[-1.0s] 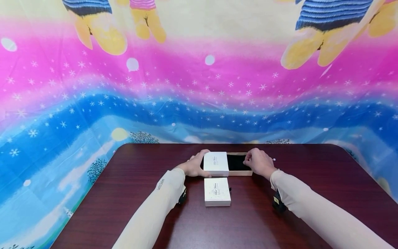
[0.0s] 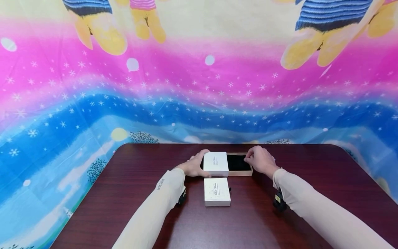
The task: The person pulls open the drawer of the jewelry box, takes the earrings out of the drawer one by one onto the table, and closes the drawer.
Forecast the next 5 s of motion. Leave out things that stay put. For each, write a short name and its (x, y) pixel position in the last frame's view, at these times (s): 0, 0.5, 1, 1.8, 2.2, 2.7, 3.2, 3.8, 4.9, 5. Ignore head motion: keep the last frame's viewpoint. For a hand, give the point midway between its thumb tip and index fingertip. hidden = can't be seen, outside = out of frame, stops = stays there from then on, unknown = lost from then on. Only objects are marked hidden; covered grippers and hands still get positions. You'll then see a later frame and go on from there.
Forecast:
small pearl earring: (245, 160) (247, 160) (249, 159) (252, 159) (254, 159) (256, 159) (259, 159) (263, 158) (271, 159) (271, 159)
right hand: (247, 160) (249, 160) (252, 159) (257, 159) (258, 160) (259, 160) (262, 160) (266, 158) (274, 159) (275, 159)

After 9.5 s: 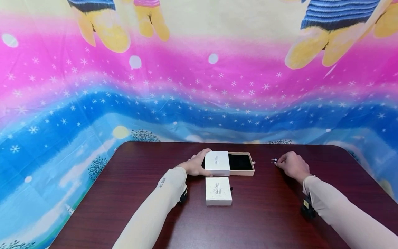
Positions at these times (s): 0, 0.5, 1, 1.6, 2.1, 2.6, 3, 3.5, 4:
right hand: (280, 165) (280, 165) (281, 161) (276, 162) (272, 161) (270, 162) (267, 164) (264, 165) (261, 166)

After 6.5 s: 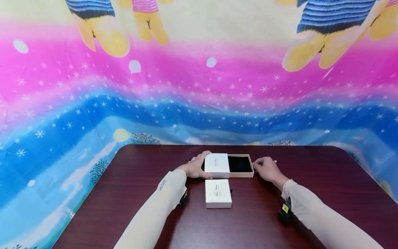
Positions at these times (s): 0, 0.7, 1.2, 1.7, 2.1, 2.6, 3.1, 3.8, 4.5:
right hand: (255, 166) (256, 167) (256, 166) (254, 166) (253, 167) (251, 168) (250, 167) (246, 167) (243, 167)

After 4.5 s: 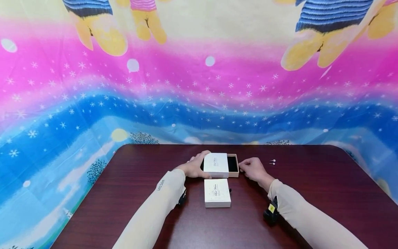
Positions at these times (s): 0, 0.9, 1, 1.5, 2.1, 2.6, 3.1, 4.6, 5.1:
right hand: (242, 167) (239, 166) (238, 166) (237, 166) (235, 166) (232, 166) stops

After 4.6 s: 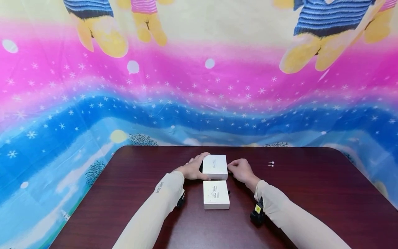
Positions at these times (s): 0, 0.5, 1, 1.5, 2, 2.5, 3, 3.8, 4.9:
left hand: (212, 166) (212, 166) (212, 165) (212, 166) (210, 165) (208, 164) (204, 160) (201, 164) (201, 170)
right hand: (230, 168) (230, 168) (230, 167) (231, 167) (233, 166) (237, 165) (240, 167) (240, 172) (240, 180)

